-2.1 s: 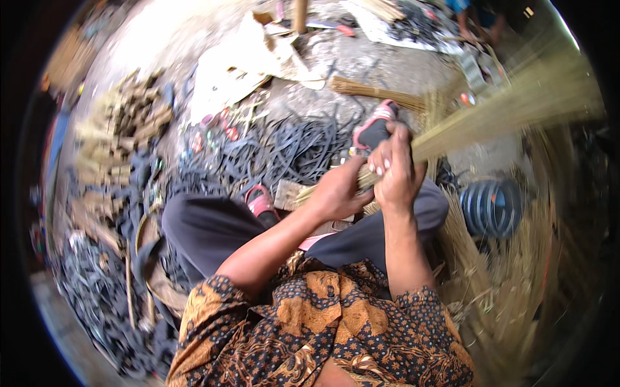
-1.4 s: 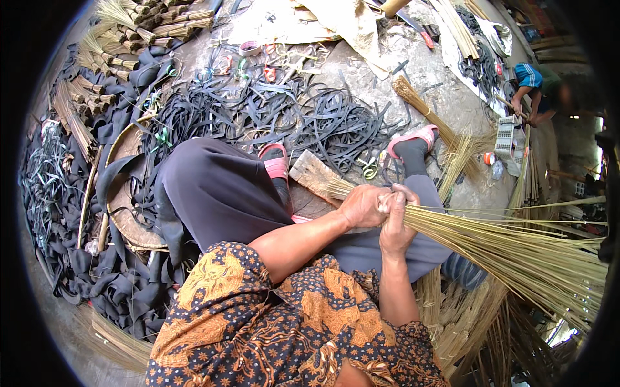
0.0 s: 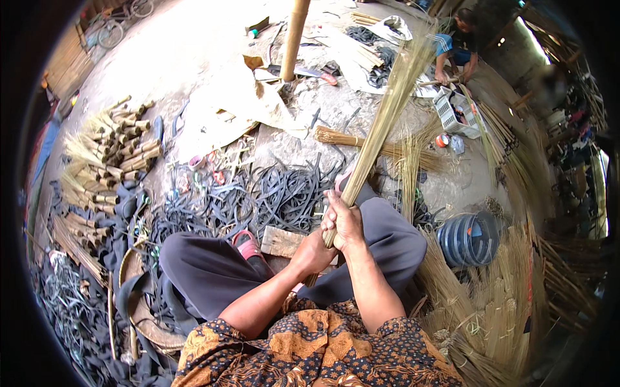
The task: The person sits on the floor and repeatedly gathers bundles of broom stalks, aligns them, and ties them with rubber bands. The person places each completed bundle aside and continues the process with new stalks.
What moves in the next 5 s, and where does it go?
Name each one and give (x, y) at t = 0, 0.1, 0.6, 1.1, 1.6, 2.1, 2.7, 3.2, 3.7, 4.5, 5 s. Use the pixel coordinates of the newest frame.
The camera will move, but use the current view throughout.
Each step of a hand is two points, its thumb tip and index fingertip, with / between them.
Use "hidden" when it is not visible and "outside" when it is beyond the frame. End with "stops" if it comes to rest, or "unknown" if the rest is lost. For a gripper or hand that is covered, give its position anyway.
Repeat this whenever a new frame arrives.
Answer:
bundle of tan broom stalks: (373, 145) (373, 152) (361, 120) (288, 116) (274, 115) (331, 114) (345, 138) (343, 133) (373, 164) (356, 133) (356, 119)
black rubber strip: hidden hidden hidden (305, 227) (301, 226) (304, 235) (297, 173) (295, 184) (310, 210) (297, 181) (300, 188)
left hand: (335, 249)/(330, 239) (334, 251)/(330, 243) (307, 193)/(298, 185) (277, 162)/(265, 159) (264, 162)/(254, 158) (282, 172)/(268, 169) (288, 182)/(275, 164) (288, 186)/(281, 173) (321, 234)/(317, 227) (293, 185)/(287, 174) (297, 196)/(290, 193)
right hand: (334, 192)/(328, 193) (333, 191)/(326, 191) (347, 162)/(329, 160) (302, 229)/(306, 228) (299, 230)/(299, 223) (300, 216)/(296, 214) (305, 197)/(302, 201) (312, 211)/(309, 212) (317, 197)/(318, 184) (303, 196)/(295, 202) (323, 216)/(326, 220)

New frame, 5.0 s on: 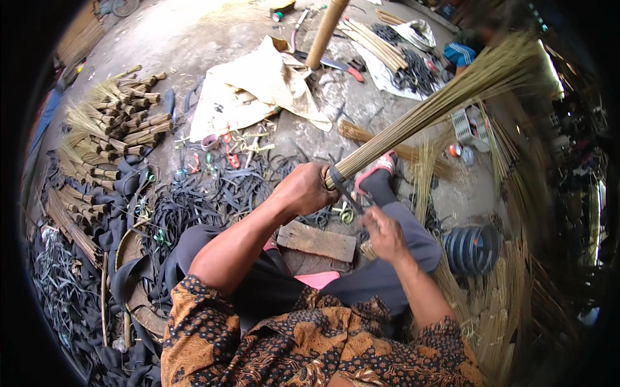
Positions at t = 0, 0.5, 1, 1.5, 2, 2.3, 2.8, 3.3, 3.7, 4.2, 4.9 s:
bundle of tan broom stalks: (407, 126) (416, 138) (390, 150) (412, 148) (408, 147) (414, 129) (438, 171) (428, 155) (402, 153) (389, 97) (384, 94)
black rubber strip: (341, 186) (341, 185) (335, 178) (347, 188) (342, 191) (343, 171) (358, 208) (347, 184) (349, 179) (350, 156) (345, 159)
left hand: (339, 194)/(329, 189) (346, 199)/(329, 193) (323, 180)/(316, 173) (347, 206)/(340, 198) (349, 208)/(353, 189) (342, 182)/(327, 168) (363, 206)/(360, 223) (348, 197)/(335, 186) (351, 193)/(338, 183) (356, 163)/(354, 164) (354, 172)/(348, 150)
right hand: (361, 217)/(362, 220) (364, 190)/(360, 189) (340, 182)/(331, 189) (358, 199)/(347, 197) (354, 191)/(343, 186) (356, 191)/(349, 196) (369, 207)/(363, 204) (359, 184)/(360, 161) (361, 185)/(364, 183) (361, 171)/(366, 173) (355, 180)/(361, 160)

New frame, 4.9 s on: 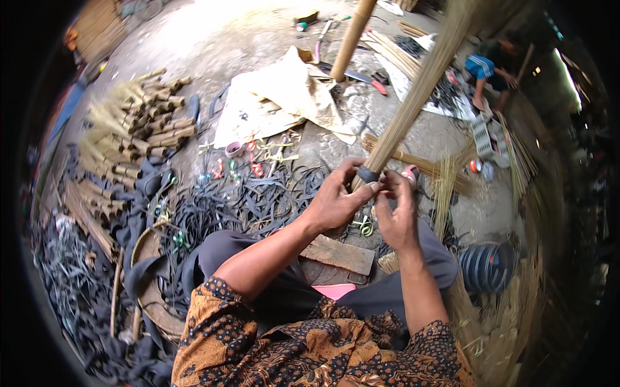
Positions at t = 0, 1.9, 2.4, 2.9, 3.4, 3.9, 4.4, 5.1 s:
bundle of tan broom stalks: (407, 111) (96, 51) hidden hidden hidden hidden hidden hidden
bundle of green broom stalks: hidden hidden (489, 370) (489, 370) outside (508, 366) (425, 150) (426, 106)
left hand: (376, 188)/(370, 166) (106, 73)/(106, 81) (267, 138)/(260, 139) (307, 143)/(299, 143) (293, 142)/(287, 146) (357, 155)/(349, 152) (495, 180)/(486, 171) (497, 195)/(483, 196)
right hand: (376, 196)/(383, 177) (372, 253)/(372, 250) (472, 294)/(473, 290) outside outside (482, 337)/(482, 333) (400, 274)/(416, 264) (419, 240)/(437, 227)

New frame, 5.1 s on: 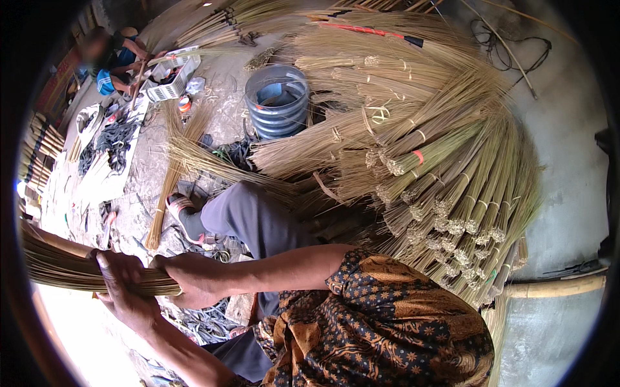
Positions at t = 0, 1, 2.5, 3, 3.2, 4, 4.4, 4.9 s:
bundle of green broom stalks: (87, 274) (155, 151) (192, 269) (195, 270) (196, 271) (196, 276) (186, 275) (155, 287)
thin bunch of green broom stalks: hidden hidden hidden hidden hidden (215, 264) (186, 251) (220, 141)
left hand: (102, 258)/(112, 261) (216, 269)/(193, 246) (239, 274)/(241, 273) (232, 279)/(233, 275) (232, 281)/(234, 277) (231, 283)/(233, 280) (226, 281)/(230, 289) (191, 290)/(197, 295)
right hand: (174, 295)/(163, 273) (137, 217)/(140, 207) (225, 285)/(231, 282) (221, 277)/(225, 278) (223, 276)/(227, 275) (227, 276)/(230, 278) (199, 268)/(206, 268) (251, 167)/(256, 161)

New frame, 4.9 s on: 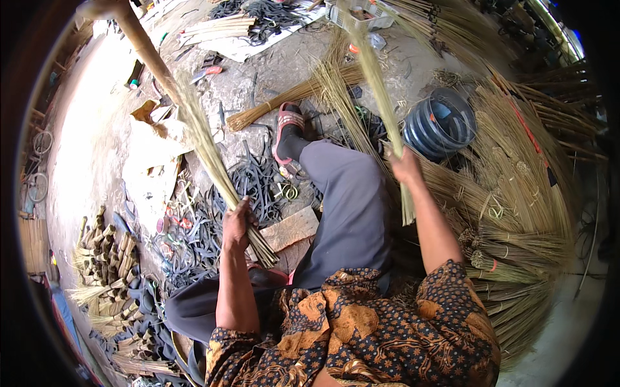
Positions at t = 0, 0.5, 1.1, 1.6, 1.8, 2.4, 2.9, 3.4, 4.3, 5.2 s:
bundle of green broom stalks: (213, 164) (186, 155) (207, 143) (227, 149) (205, 144) (248, 136) (245, 151) (260, 145) (294, 102) (272, 94)
thin bunch of green broom stalks: (386, 111) (355, 126) (342, 109) stops
left hand: (246, 197)/(246, 205) (225, 206)/(225, 215) (247, 202)/(246, 210) (264, 187)/(266, 195) (253, 184)/(256, 193) (274, 205)/(268, 193) (282, 209)/(275, 195) (300, 205)/(293, 192) (306, 213)/(297, 205) (259, 201)/(248, 193)
right hand: (388, 154)/(393, 152) (379, 181)/(385, 180) (396, 165)/(397, 166) (339, 175)/(331, 178) (269, 218)/(262, 205) (213, 189)/(214, 184) (246, 207)/(242, 202) (264, 202)/(262, 198) (269, 172)/(269, 170) (244, 157)/(238, 157)

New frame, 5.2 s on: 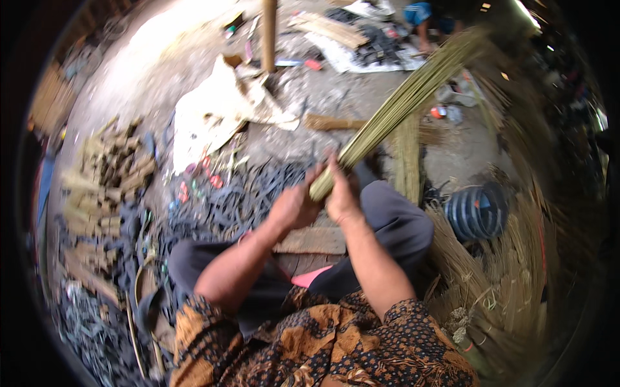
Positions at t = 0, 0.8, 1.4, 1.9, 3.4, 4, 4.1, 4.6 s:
bundle of green broom stalks: (383, 121) (244, 106) (288, 116) (316, 105) (355, 126) (324, 117) (327, 114) (351, 119)
black rubber strip: hidden (298, 200) (294, 161) (269, 148) (293, 187) (273, 168) (279, 172) (298, 187)
left hand: (320, 200)/(312, 189) (238, 151)/(230, 148) (259, 161)/(253, 158) (261, 165)/(247, 143) (301, 207)/(293, 199) (275, 177)/(268, 169) (274, 174)/(267, 168) (296, 206)/(288, 197)
right hand: (335, 157)/(324, 154) (297, 200)/(301, 199) (298, 167)/(292, 161) (274, 158)/(280, 150) (293, 170)/(285, 161) (279, 171)/(276, 186) (281, 183)/(280, 196) (330, 204)/(333, 205)

